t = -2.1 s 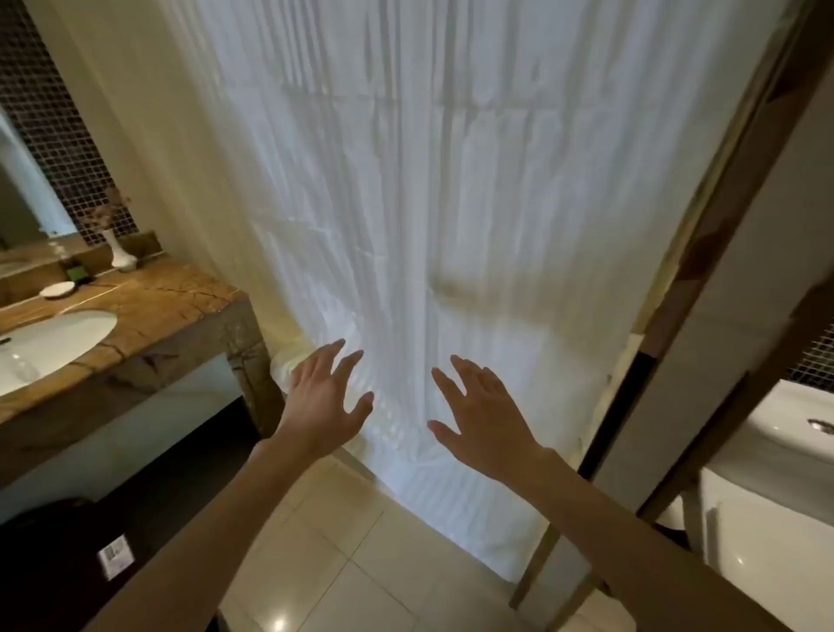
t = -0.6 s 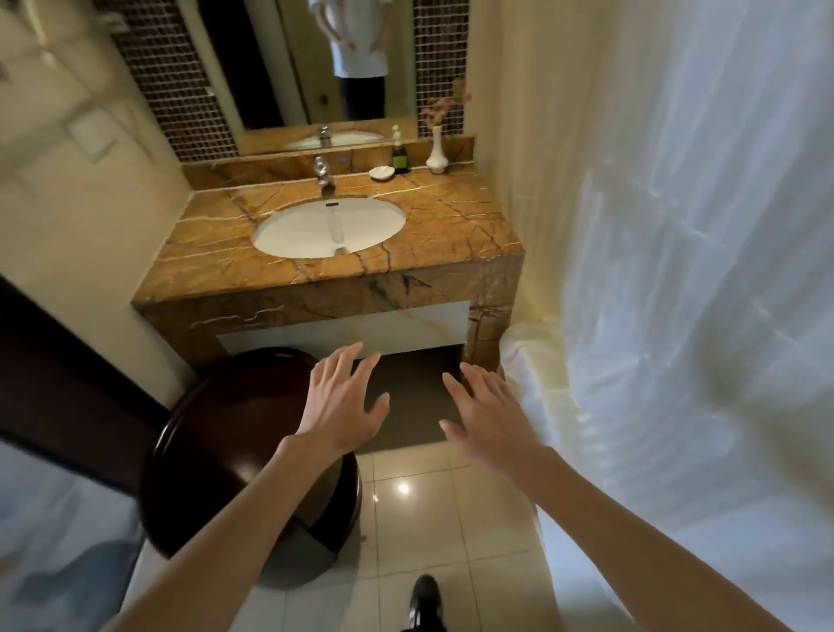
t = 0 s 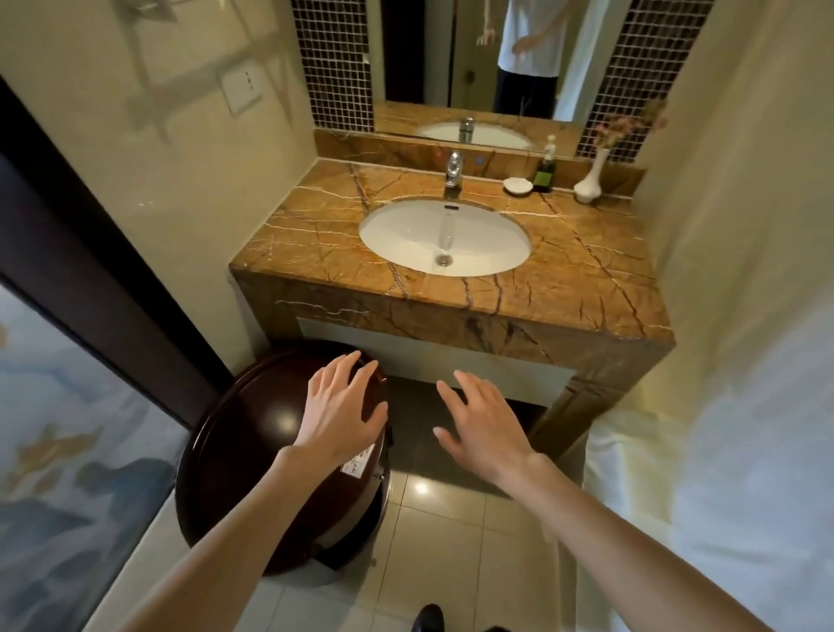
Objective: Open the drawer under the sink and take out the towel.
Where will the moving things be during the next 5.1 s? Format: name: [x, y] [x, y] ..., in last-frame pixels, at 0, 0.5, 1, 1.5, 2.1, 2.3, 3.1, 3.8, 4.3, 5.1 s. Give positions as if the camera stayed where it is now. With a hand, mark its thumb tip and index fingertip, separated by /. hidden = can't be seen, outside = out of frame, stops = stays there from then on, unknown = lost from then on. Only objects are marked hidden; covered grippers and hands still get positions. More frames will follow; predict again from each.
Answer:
dark wooden drawer with metal knob: [352, 516] [352, 516] [352, 516] [352, 516] [352, 516] [352, 516] [353, 477] [372, 482] [407, 499] [420, 496]
left hand: [385, 400]/[374, 358] [368, 353]/[345, 324] [395, 350]/[360, 333] [391, 406]/[351, 394] [381, 460]/[355, 446] [373, 466]/[355, 454] [364, 477]/[356, 468] [370, 477]/[355, 466] [377, 478]/[357, 467] [378, 480]/[358, 466]
right hand: [433, 426]/[439, 380] [413, 374]/[406, 334] [437, 362]/[411, 332] [439, 421]/[405, 397] [424, 472]/[398, 458] [417, 482]/[394, 473] [393, 478]/[377, 479] [417, 486]/[402, 487] [449, 492]/[438, 498] [467, 505]/[446, 508]

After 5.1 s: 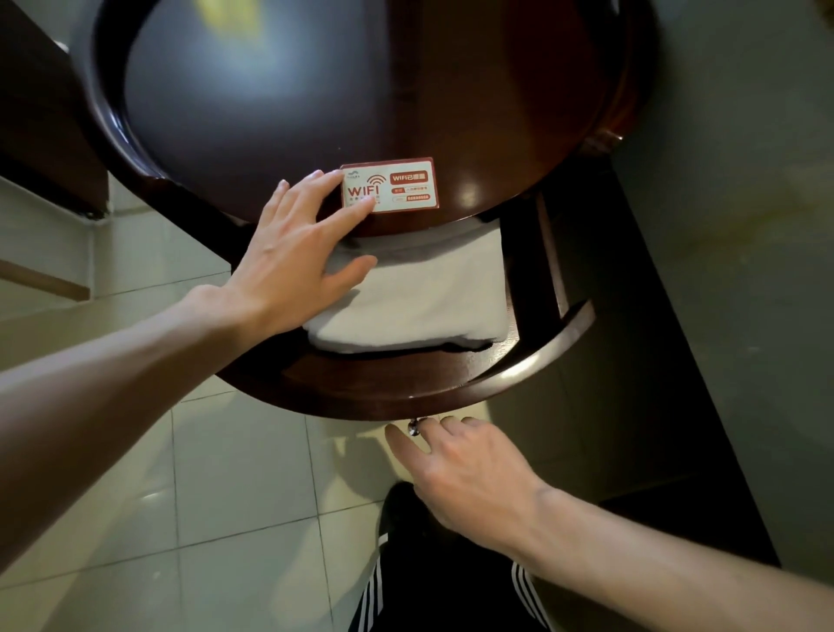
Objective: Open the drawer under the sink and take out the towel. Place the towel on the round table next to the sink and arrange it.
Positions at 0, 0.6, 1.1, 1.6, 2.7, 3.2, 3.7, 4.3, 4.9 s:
dark wooden drawer with metal knob: [410, 370] [393, 364] stops
white towel: [414, 292] [414, 292] [414, 292] [409, 291] [408, 293] [383, 282] [308, 152] outside [403, 65]
left hand: [368, 257]/[369, 194] [380, 339]/[383, 284] [387, 368]/[395, 288] [380, 376]/[408, 287] [383, 327]/[402, 274] [350, 333]/[358, 254] [226, 116]/[269, 18] outside [423, 153]/[415, 63]
right hand: [425, 493]/[396, 441] [406, 335]/[399, 310] [419, 359]/[409, 292] [438, 345]/[415, 300] [440, 339]/[434, 288] [410, 291]/[401, 264] [336, 120]/[342, 31] outside [459, 198]/[446, 104]

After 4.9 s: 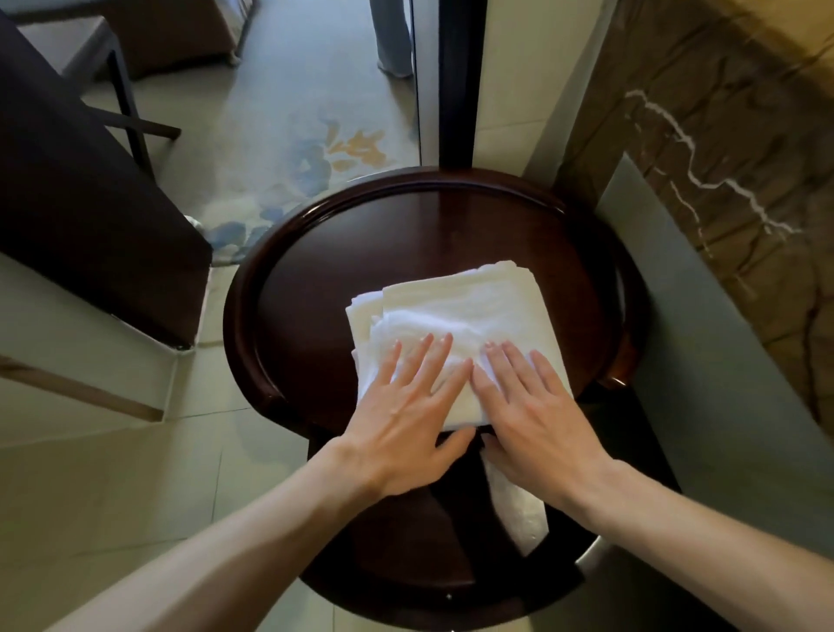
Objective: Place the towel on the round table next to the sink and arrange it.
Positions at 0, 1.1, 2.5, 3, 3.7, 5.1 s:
dark wooden drawer with metal knob: [443, 534] [443, 534] [443, 534] [443, 534] [451, 503] [460, 464]
white towel: [456, 339] [465, 362] stops
left hand: [471, 422]/[466, 350] [471, 426]/[473, 369] [471, 422]/[476, 369] stops
right hand: [496, 438]/[487, 367] [499, 493]/[485, 432] [480, 568]/[480, 498] [454, 578]/[470, 572] [438, 557]/[448, 582] [450, 485]/[442, 490]

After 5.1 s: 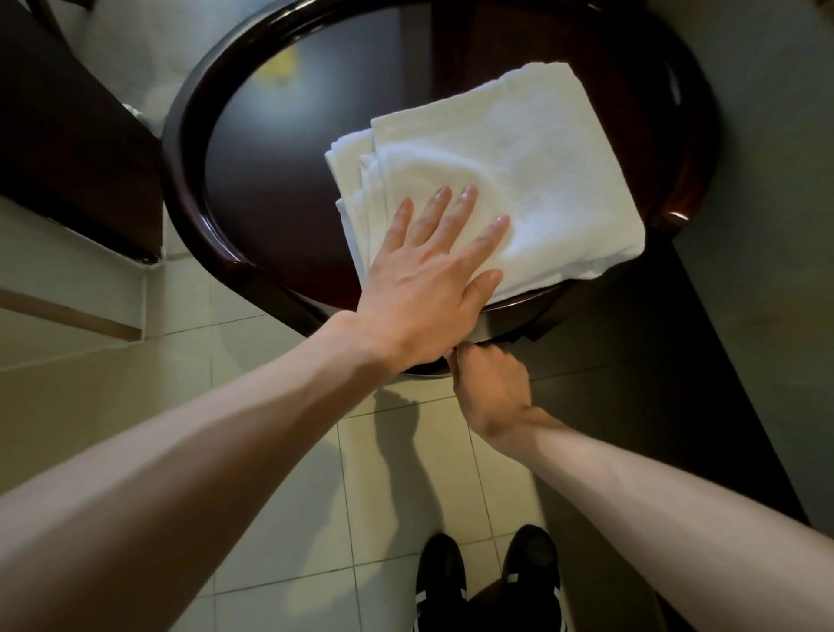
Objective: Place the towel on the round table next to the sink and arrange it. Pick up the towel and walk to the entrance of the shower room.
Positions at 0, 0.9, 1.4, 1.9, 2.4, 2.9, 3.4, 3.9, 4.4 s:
dark wooden drawer with metal knob: [480, 331] [433, 328] stops
white towel: [485, 186] [485, 186] [485, 186] [485, 186] [495, 214] [553, 94] hidden hidden hidden
left hand: [496, 266]/[504, 208] [498, 266]/[501, 208] [524, 285]/[498, 195] [494, 349]/[493, 247] [447, 332]/[495, 244] [443, 179]/[516, 64] unknown
right hand: [463, 365]/[455, 369] [489, 324]/[501, 334] [525, 285]/[533, 192] [572, 317]/[552, 247] [579, 308]/[564, 256] [652, 136]/[601, 149] unknown

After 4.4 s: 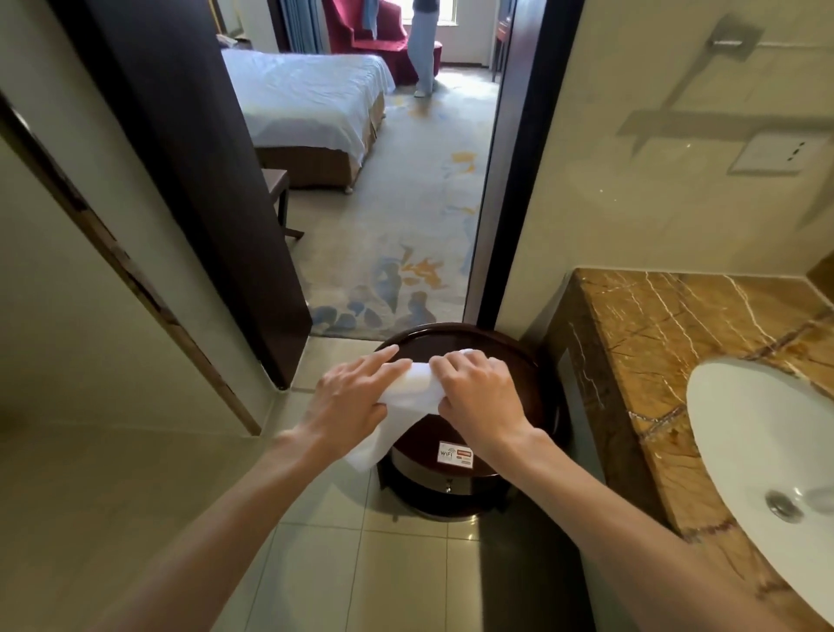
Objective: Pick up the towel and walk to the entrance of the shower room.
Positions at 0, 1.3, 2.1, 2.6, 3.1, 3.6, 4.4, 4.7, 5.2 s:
white towel: [410, 395] [286, 349] [272, 454] [210, 495] [92, 447] outside outside outside outside
left hand: [376, 406]/[405, 362] [252, 387]/[246, 343] [241, 515]/[214, 462] [179, 541]/[151, 485] [68, 497]/[48, 444] outside outside outside outside
right hand: [451, 389]/[439, 372] [298, 339]/[276, 333] [278, 428]/[250, 431] [226, 448]/[187, 452] [125, 414]/[87, 419] [1, 396]/outside outside outside outside

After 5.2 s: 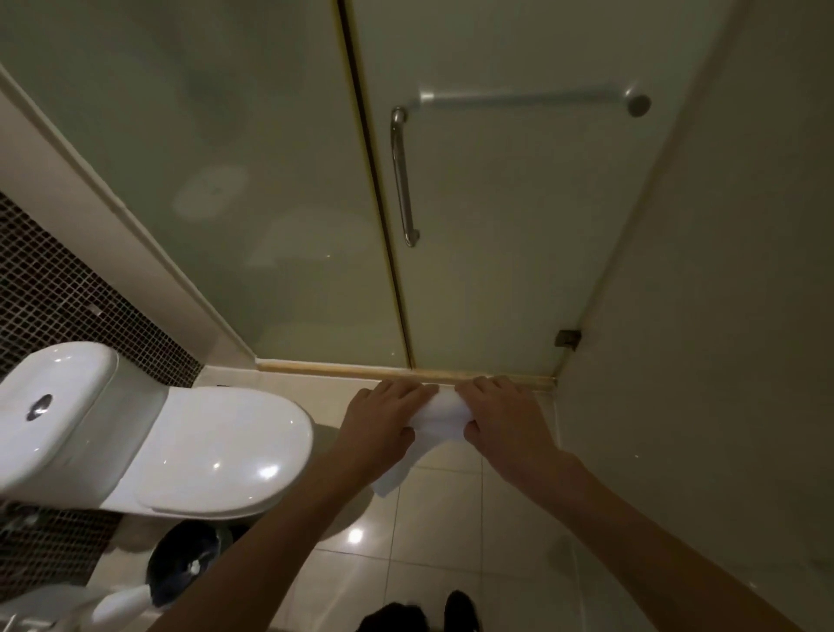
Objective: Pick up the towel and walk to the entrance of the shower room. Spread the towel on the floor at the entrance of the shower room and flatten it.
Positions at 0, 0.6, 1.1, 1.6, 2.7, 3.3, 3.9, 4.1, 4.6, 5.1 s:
white towel: [439, 420] [434, 337] [461, 348] [464, 386] [461, 412] [463, 424] [462, 424] [463, 424] [460, 426] [472, 421]
left hand: [407, 424]/[433, 382] [406, 347]/[428, 323] [432, 373]/[452, 349] [447, 393]/[459, 377] [451, 423]/[460, 407] [460, 445]/[462, 424] [459, 443]/[462, 423] [453, 436]/[451, 415] [447, 426]/[438, 407] [476, 450]/[481, 432]
right hand: [470, 414]/[457, 385] [458, 339]/[448, 319] [476, 373]/[469, 351] [477, 399]/[471, 385] [474, 427]/[470, 416] [477, 455]/[472, 433] [467, 450]/[467, 429] [472, 450]/[472, 436] [476, 416]/[473, 412] [500, 418]/[502, 416]

